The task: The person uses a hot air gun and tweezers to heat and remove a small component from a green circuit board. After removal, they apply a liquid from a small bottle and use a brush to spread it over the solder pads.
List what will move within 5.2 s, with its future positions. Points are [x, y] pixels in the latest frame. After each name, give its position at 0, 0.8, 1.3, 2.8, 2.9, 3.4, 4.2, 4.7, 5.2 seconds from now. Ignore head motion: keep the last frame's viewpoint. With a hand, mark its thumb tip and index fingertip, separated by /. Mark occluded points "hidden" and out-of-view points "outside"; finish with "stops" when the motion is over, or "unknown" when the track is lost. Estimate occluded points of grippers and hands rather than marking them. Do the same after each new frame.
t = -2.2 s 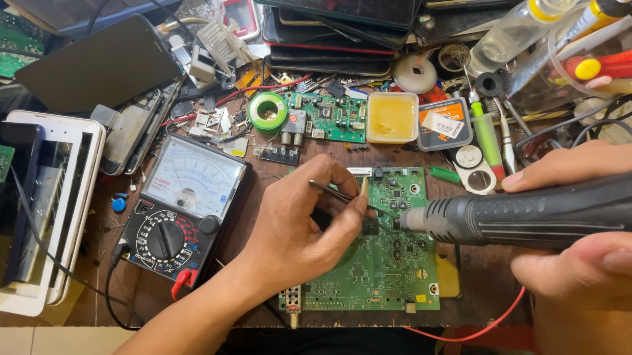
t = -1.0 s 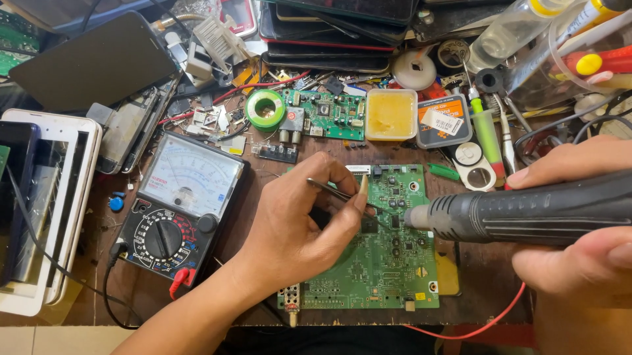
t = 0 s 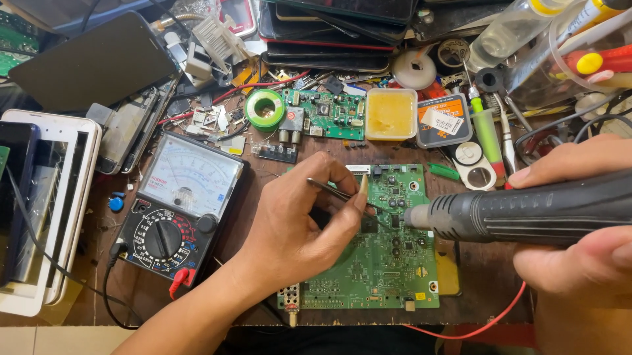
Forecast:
right hand: [605, 224]/[595, 202] [599, 220]/[547, 210] [612, 225]/[571, 209] [603, 246]/[599, 219] [606, 226]/[549, 219] [589, 216]/[553, 211] [616, 224]/[532, 201] [603, 228]/[535, 207] [608, 221]/[540, 204]

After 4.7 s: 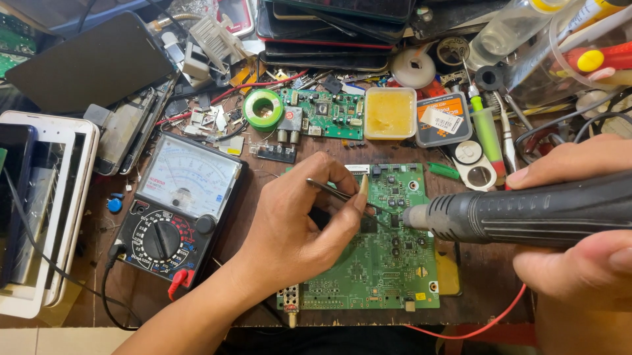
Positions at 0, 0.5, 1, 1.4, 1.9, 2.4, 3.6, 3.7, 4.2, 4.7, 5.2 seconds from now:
metal tweezers: [340, 194] [340, 195] [340, 195] [340, 194] [340, 195] [339, 195] [340, 195] [340, 195] [336, 194] [320, 188] [331, 195]
left hand: [362, 193]/[344, 201] [361, 195]/[345, 200] [361, 196]/[345, 201] [361, 195]/[343, 203] [361, 193]/[345, 201] [361, 195]/[345, 202] [362, 196]/[346, 201] [361, 195]/[345, 202] [356, 192]/[342, 199] [339, 182]/[325, 190] [351, 191]/[340, 200]
right hand: [604, 227]/[536, 206] [609, 220]/[540, 203] [617, 224]/[532, 199] [597, 220]/[536, 203] [617, 231]/[537, 206] [622, 237]/[524, 194] [620, 230]/[528, 195] [617, 234]/[531, 202] [614, 245]/[527, 205] [609, 232]/[538, 210] [612, 244]/[610, 206]

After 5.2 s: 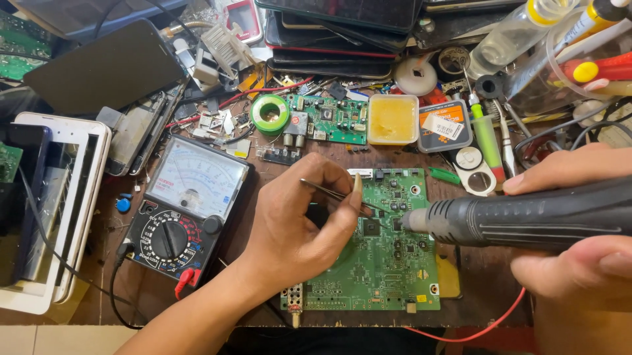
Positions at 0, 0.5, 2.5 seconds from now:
right hand: [604, 243]/[603, 208] [583, 207]/[550, 223] [605, 230]/[528, 203]

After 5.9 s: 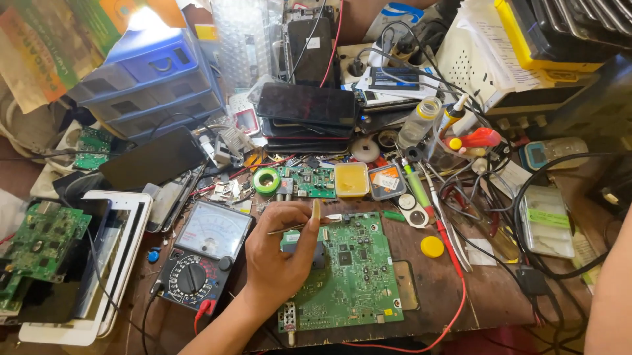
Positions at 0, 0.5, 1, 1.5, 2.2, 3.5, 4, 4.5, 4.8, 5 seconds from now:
metal tweezers: [293, 227] [271, 227] hidden hidden hidden [322, 215] [319, 206] [310, 206] [304, 207] [304, 207]
yellow bottle cap: [432, 247] [432, 247] [432, 247] [426, 245] [443, 110] [429, 104] [429, 105] [427, 104] [435, 93] [449, 95]
left hand: [313, 220]/[307, 220] [287, 224]/[284, 219] [328, 255]/[319, 241] [368, 257]/[352, 261] [325, 267]/[320, 266] [326, 215]/[310, 223] [296, 202]/[301, 213] [367, 198]/[345, 185] [392, 204]/[376, 174] [379, 209]/[359, 188]

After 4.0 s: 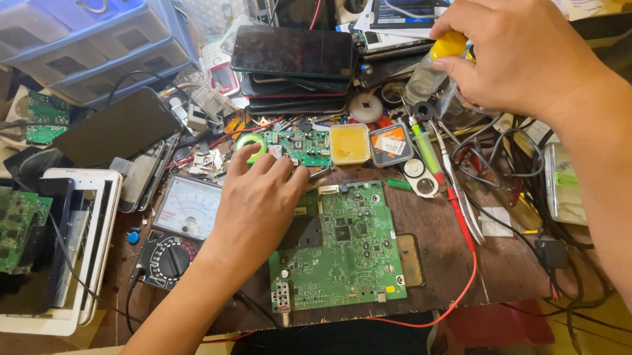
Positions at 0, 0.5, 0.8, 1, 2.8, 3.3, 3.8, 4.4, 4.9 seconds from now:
metal tweezers: [314, 177] [304, 177] [297, 178] stops
yellow bottle cap: [448, 45] [446, 44] [458, 28] [481, 27] [425, 212] stops
white and gray toothbrush: [455, 182] [455, 182] [455, 182] [455, 182] [492, 160] [488, 97] [483, 30] [467, 38] [451, 119]
left hand: [288, 173]/[294, 185] [370, 168]/[344, 154] [401, 173]/[382, 138] [385, 181]/[361, 156] [291, 215]/[272, 193] stops
right hand: [443, 63]/[441, 35] [438, 63]/[437, 36] [450, 48]/[456, 14] [461, 72]/[481, 26] [525, 189]/[539, 179] unknown

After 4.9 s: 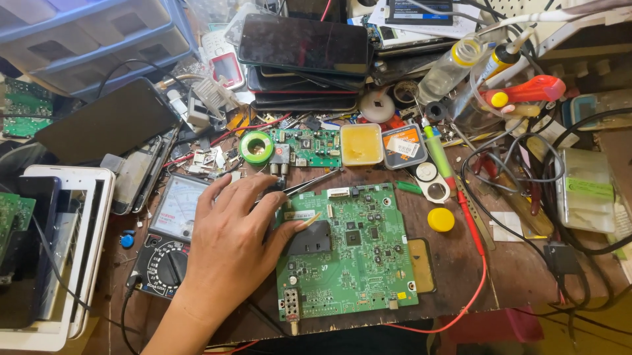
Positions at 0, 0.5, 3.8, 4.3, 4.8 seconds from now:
white and gray toothbrush: [471, 126] [452, 212] hidden hidden [475, 199]

